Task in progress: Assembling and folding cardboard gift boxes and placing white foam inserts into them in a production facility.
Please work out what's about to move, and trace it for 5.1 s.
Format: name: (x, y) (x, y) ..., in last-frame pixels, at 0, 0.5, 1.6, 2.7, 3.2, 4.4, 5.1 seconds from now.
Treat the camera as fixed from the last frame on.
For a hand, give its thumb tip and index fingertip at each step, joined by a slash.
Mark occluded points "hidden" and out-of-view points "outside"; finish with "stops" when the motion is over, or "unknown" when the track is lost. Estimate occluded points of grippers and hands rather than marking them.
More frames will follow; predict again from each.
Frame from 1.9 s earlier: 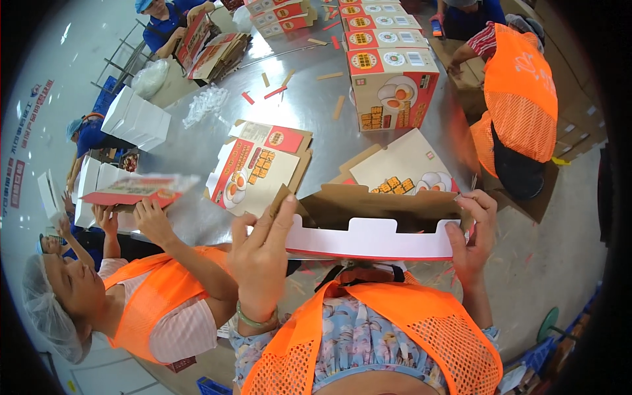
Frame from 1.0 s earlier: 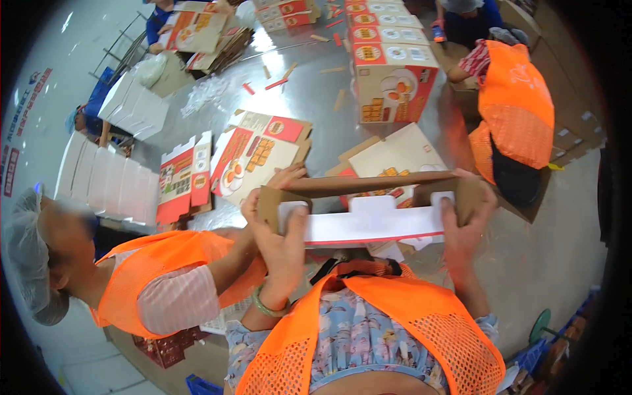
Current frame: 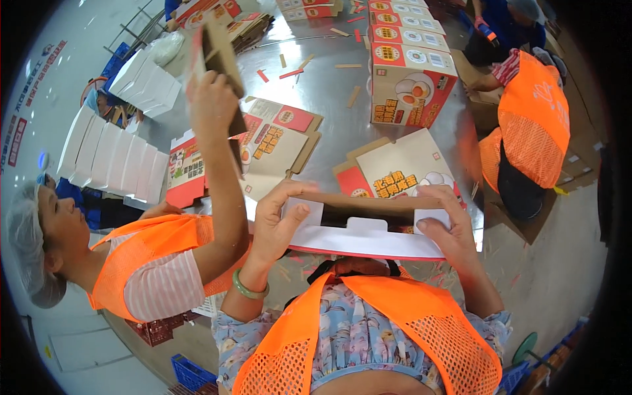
red and tan printed gift box: (365, 225) (375, 219) (348, 142) (345, 72) stops
red and tan printed gift box: (397, 173) (397, 173) (397, 173) (397, 201) (388, 201) hidden (369, 205)
white plastic handle: hidden hidden hidden hidden hidden (232, 85) (236, 109)
left hand: (315, 214)/(310, 190) (333, 219)/(328, 189) (255, 197)/(260, 183) (322, 113)/(311, 107) (366, 178)/(350, 152) (170, 196)/(170, 186) (331, 179)/(333, 176)
right hand: (422, 232)/(417, 194) (414, 236)/(409, 208) (436, 158)/(420, 145) (429, 176)/(446, 158) (418, 162)/(423, 156) (236, 95)/(229, 87) (238, 104)/(238, 109)

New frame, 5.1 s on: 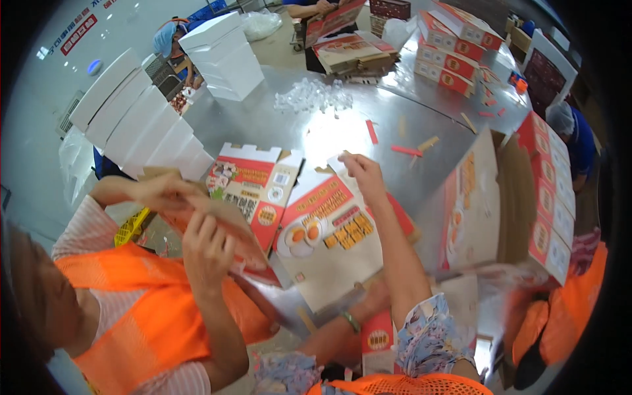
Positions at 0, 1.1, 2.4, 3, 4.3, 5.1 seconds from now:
red and tan printed gift box: (395, 326) (395, 326) (413, 337) (406, 334) (404, 342) (408, 346)
white plastic handle: (340, 164) (434, 326) (433, 303) (434, 300) hidden hidden
left hand: (386, 280)/(389, 277) (429, 324)/(436, 316) (431, 303)/(426, 301) (434, 300)/(436, 287) (433, 305)/(429, 303) (431, 304)/(432, 300)
right hand: (346, 160)/(341, 163) (434, 332)/(432, 324) (433, 310)/(441, 303) (440, 313)/(440, 306) (453, 294)/(455, 289) (451, 297)/(451, 294)

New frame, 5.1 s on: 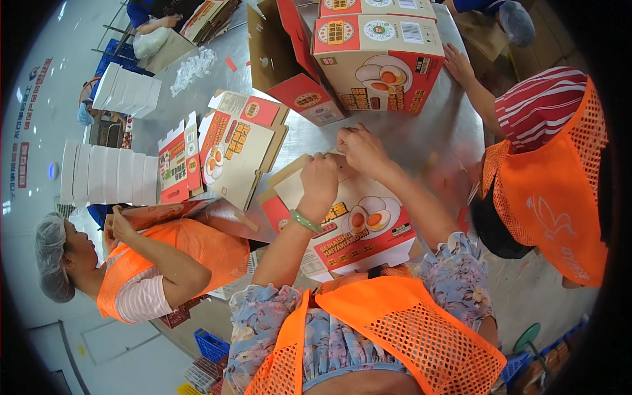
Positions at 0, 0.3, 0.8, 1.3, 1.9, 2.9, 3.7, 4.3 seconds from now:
red and tan printed gift box: (338, 215) (340, 213) (340, 209) (333, 226) (295, 175) (340, 203) (317, 232) (315, 227)
left hand: (332, 164)/(334, 161) (342, 162)/(341, 161) (288, 256)/(284, 257) (221, 272)/(216, 244) (212, 184)/(212, 165) (249, 349)/(284, 293) (245, 283)/(246, 261) (255, 251)/(222, 248)
right hand: (346, 148)/(344, 145) (346, 147)/(345, 145) (402, 212)/(401, 187) (382, 260)/(367, 250) (325, 173)/(317, 158) (385, 226)/(389, 222) (402, 252)/(369, 240) (378, 204)/(399, 178)

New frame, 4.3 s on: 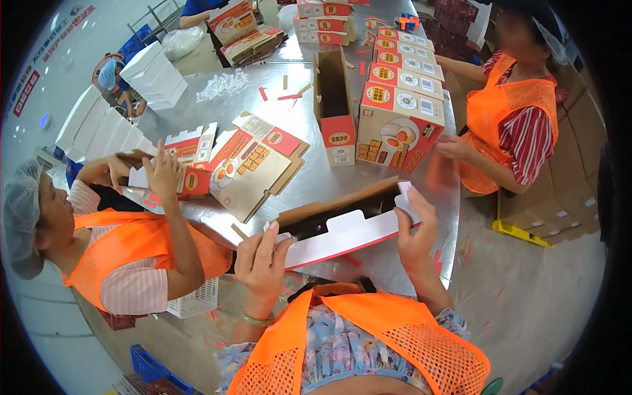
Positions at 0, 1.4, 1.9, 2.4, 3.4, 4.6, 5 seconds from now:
red and tan printed gift box: (341, 225) (343, 214) (337, 209) (244, 185) (297, 85) stops
flat printed gift box blank: (253, 163) (253, 163) (253, 163) (254, 162) (256, 159) (275, 187) (315, 219)
left hand: (285, 237)/(264, 223) (314, 221)/(312, 190) (226, 220)/(239, 197) (211, 219)/(197, 195) (245, 167)/(231, 164) (284, 240)/(285, 238) (352, 253)/(351, 257)
right hand: (392, 210)/(410, 192) (376, 205)/(367, 174) (396, 245)/(382, 188) (313, 178)/(311, 162) (301, 130)/(300, 123) (313, 185)/(331, 174) (346, 184)/(341, 162)

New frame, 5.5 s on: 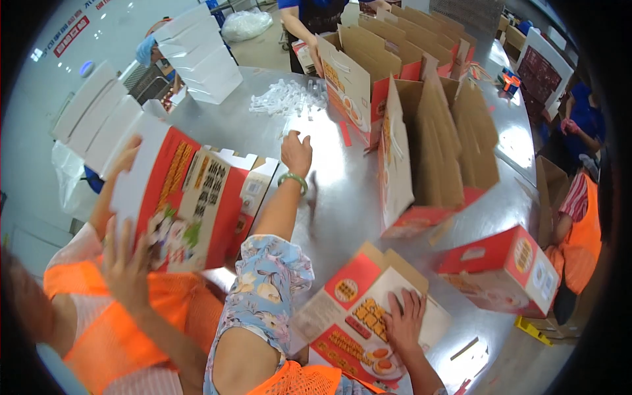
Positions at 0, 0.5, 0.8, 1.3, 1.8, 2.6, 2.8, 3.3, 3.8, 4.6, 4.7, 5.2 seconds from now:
flat printed gift box blank: (367, 316) (367, 316) (367, 316) (367, 316) (367, 316) (367, 316) (376, 314) (395, 309) (392, 314) (390, 302) stops
white plastic handle: hidden (308, 108) (299, 127) (382, 292) (421, 325) (451, 328) (433, 339) (449, 319) (452, 313) (443, 309) (440, 313) (432, 317)
left hand: (309, 139)/(298, 132) (312, 122)/(307, 113) (309, 129)/(305, 131) (380, 310)/(382, 307) (411, 337)/(409, 340) (373, 298)/(362, 283) (322, 302)/(303, 284) (330, 314)/(317, 301) (335, 316)/(329, 298) (338, 317)/(323, 298) (340, 318)/(325, 298) (341, 316)/(332, 303)
right hand: (384, 318)/(391, 298) (388, 321)/(396, 303) (390, 320)/(398, 301) (386, 290)/(377, 280) (414, 326)/(407, 324) (443, 330)/(438, 333) (426, 345)/(429, 344) (443, 327)/(450, 325) (451, 322)/(454, 320) (443, 315)/(450, 311) (437, 321)/(449, 315) (427, 326)/(436, 321)

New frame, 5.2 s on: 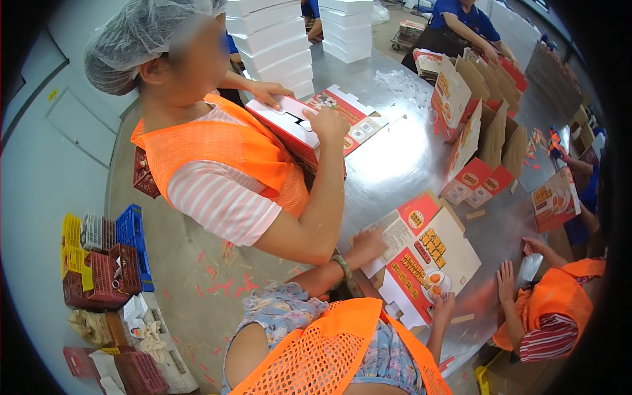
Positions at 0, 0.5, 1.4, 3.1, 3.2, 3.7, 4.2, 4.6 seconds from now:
red and tan printed gift box: (291, 126) (291, 126) (299, 125) (373, 179) (375, 183) (366, 185) (386, 189) (374, 194)
white plastic handle: (441, 290) (457, 304) hidden hidden hidden hidden hidden hidden
left hand: (386, 246)/(381, 235) (392, 242)/(395, 235) (341, 165)/(334, 147) (362, 222)/(358, 201) (341, 190)/(344, 177) (335, 181)/(339, 164) (366, 122)/(356, 100) (361, 128)/(368, 122)
right hand: (435, 296)/(442, 296) (454, 305)/(455, 306) (391, 162)/(392, 151) (420, 189)/(413, 182) (419, 192)/(414, 184) (402, 143)/(413, 140) (403, 141)/(390, 130) (407, 196)/(409, 197)

